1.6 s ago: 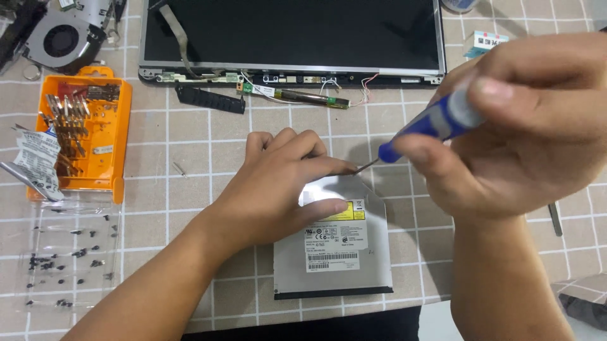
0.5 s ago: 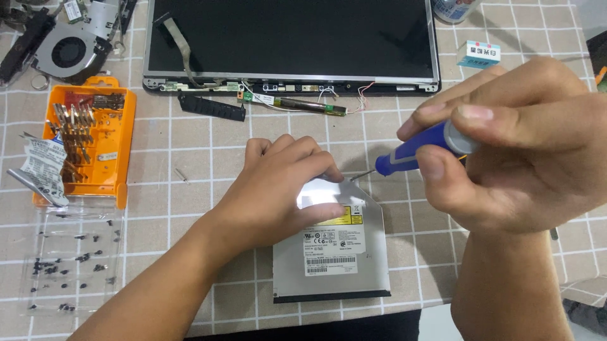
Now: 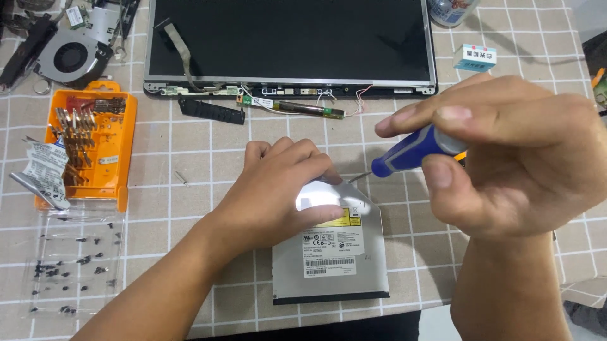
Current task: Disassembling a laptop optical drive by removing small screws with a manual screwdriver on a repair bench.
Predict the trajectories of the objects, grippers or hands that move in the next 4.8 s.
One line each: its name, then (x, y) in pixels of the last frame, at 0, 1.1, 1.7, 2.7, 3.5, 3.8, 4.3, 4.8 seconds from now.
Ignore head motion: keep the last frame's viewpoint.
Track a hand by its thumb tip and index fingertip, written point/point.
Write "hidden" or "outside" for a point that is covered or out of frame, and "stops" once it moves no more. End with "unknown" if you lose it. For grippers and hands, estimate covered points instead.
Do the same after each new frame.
blue and grey screwdriver: (406, 154) (404, 159) (401, 153) (394, 150) (404, 148) (409, 163) (414, 160) (405, 148)
left hand: (344, 215)/(337, 190) (342, 209)/(340, 191) (340, 208)/(339, 191) (339, 208)/(338, 189) (365, 261)/(353, 202) (377, 266)/(354, 207) (378, 264)/(354, 202) (380, 263)/(356, 202)
right hand: (427, 154)/(447, 108) (432, 145)/(440, 122) (452, 148)/(452, 111) (411, 146)/(423, 108) (463, 141)/(418, 103) (446, 148)/(414, 114) (466, 126)/(405, 98) (432, 108)/(444, 55)

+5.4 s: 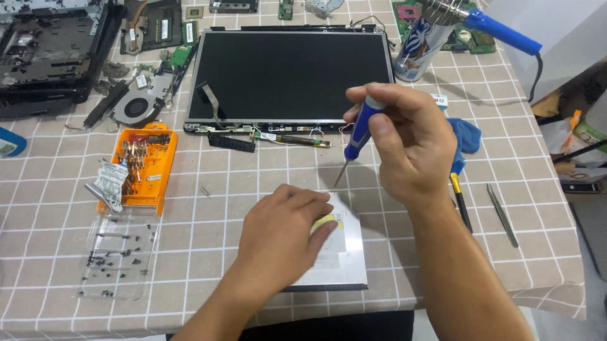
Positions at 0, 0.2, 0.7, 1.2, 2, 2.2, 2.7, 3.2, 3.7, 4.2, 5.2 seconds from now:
blue and grey screwdriver: (358, 137) (362, 133) (377, 121) (370, 120) (351, 137) (350, 138) (351, 140) (351, 146) (370, 143) (294, 164) (88, 221)
tiny screw: (335, 188) (330, 186) (319, 183) hidden hidden hidden hidden hidden hidden (138, 245) (143, 263)
left hand: (333, 223)/(330, 207) (322, 206)/(322, 202) (324, 192)/(320, 176) (281, 188)/(283, 179) (223, 201)/(224, 178) (240, 217)/(242, 203) (229, 245)/(235, 231) (227, 191)/(231, 183) (157, 195)/(168, 202) (71, 261)/(64, 264) (34, 289)/(21, 289)
right hand: (375, 115)/(372, 93) (386, 106)/(384, 85) (423, 85)/(427, 59) (417, 88)/(425, 65) (386, 99)/(388, 82) (383, 99)/(387, 83) (385, 98)/(387, 83) (384, 99)/(384, 88) (397, 110)/(392, 92) unknown

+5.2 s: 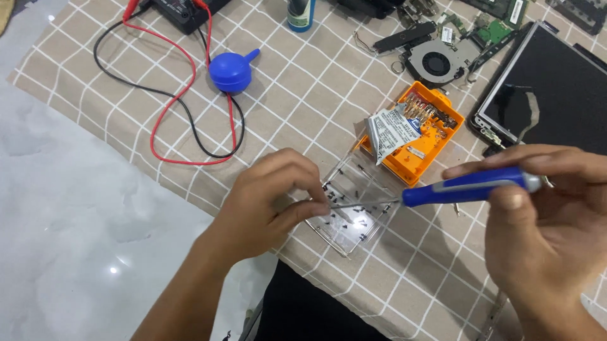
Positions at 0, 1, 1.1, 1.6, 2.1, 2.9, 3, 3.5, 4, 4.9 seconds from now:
blue and grey screwdriver: (441, 192) outside outside outside outside outside (562, 226) (520, 206) (528, 199) (597, 272)
orange bit case with clear lid: (389, 163) (389, 163) (389, 163) (413, 169) (459, 178) (455, 166) (457, 164) (455, 172) (437, 175) (457, 178)
crumpled silver foil packet: (392, 133) (392, 133) (392, 133) (392, 133) (392, 133) (392, 133) (392, 133) (392, 133) (392, 133) (411, 161)
left hand: (331, 209)/(322, 201) (373, 286)/(390, 225) (363, 298)/(402, 224) (389, 273)/(410, 207) (466, 276)/(479, 223) (406, 148)/(450, 113) (406, 149)/(452, 107) (401, 153)/(418, 122) (366, 161)/(372, 133) (415, 182)/(411, 154)

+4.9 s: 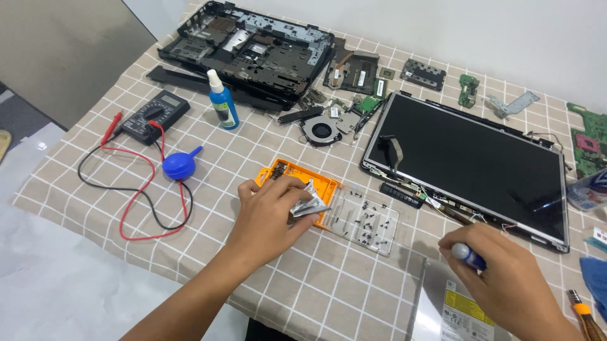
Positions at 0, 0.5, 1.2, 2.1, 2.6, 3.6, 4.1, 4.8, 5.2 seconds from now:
blue and grey screwdriver: (469, 258) (475, 261) (461, 252) (388, 199) (333, 175) (529, 250) (569, 243) (596, 236) (549, 259)
silver laptop optical drive: (455, 308) (455, 308) (455, 308) (455, 308) (455, 308) (455, 308) (455, 308) (455, 308) (478, 324)
crumpled silver foil packet: (309, 202) (227, 150) stops
left hand: (315, 217)/(309, 197) (234, 150)/(234, 148) (208, 151)/(232, 148) (354, 209)/(354, 204) (304, 191)/(310, 160) (308, 192)/(318, 183) (437, 332)/(479, 255) (418, 307)/(448, 256) (437, 285)/(441, 257)
right hand: (445, 262)/(441, 252) (445, 259)/(443, 254) (427, 248)/(432, 239) (357, 205)/(365, 186) (323, 189)/(312, 165) (517, 214)/(510, 197) outside/(580, 215) outside (542, 275)/outside

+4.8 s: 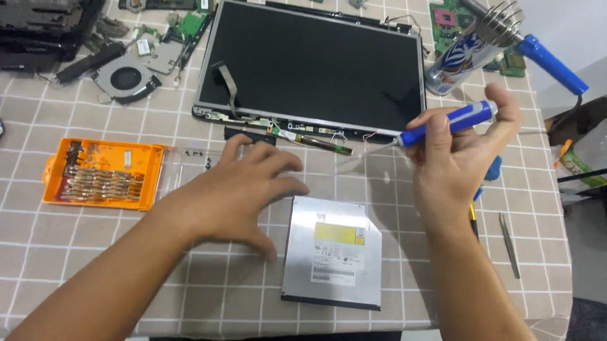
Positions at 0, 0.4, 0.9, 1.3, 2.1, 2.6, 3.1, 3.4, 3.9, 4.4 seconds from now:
blue and grey screwdriver: (427, 130) (369, 178) (402, 157) (397, 153) (391, 159) (375, 175) (373, 170) (374, 169) (377, 174) (378, 174)
silver laptop optical drive: (333, 253) (347, 250) (358, 254) stops
left hand: (284, 259)/(311, 191) (304, 225)/(307, 193) (326, 245)/(330, 195) (332, 251)/(333, 198) (332, 248)/(333, 195) stops
right hand: (441, 109)/(483, 91) (366, 198)/(427, 150) (405, 172)/(470, 118) (399, 167)/(456, 112) (376, 178)/(432, 125) (374, 195)/(394, 152) (372, 181)/(397, 154) (374, 184)/(397, 152) (399, 178)/(394, 152) (408, 178)/(403, 157)

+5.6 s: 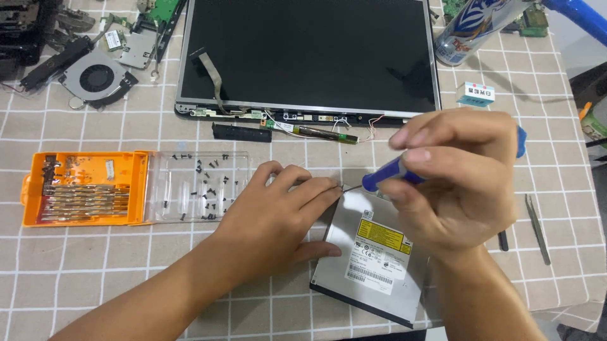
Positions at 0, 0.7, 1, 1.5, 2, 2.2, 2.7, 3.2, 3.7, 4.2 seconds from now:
blue and grey screwdriver: (387, 174) (405, 154) (400, 156) (389, 168) (389, 174) (387, 182) (386, 171) (386, 175) (388, 175) (382, 172)
left hand: (334, 251)/(339, 190) (334, 250)/(338, 193) (334, 250)/(339, 191) (335, 250)/(339, 188) (333, 251)/(339, 189) (331, 252)/(339, 196) (336, 250)/(351, 206) stops
right hand: (398, 184)/(415, 148) (407, 156)/(454, 118) (397, 155)/(439, 121) (384, 177)/(417, 138) (429, 167)/(406, 151) (410, 198)/(401, 169) (414, 174)/(409, 152) (403, 189)/(412, 143) (427, 179)/(400, 149) (419, 156)/(393, 141)

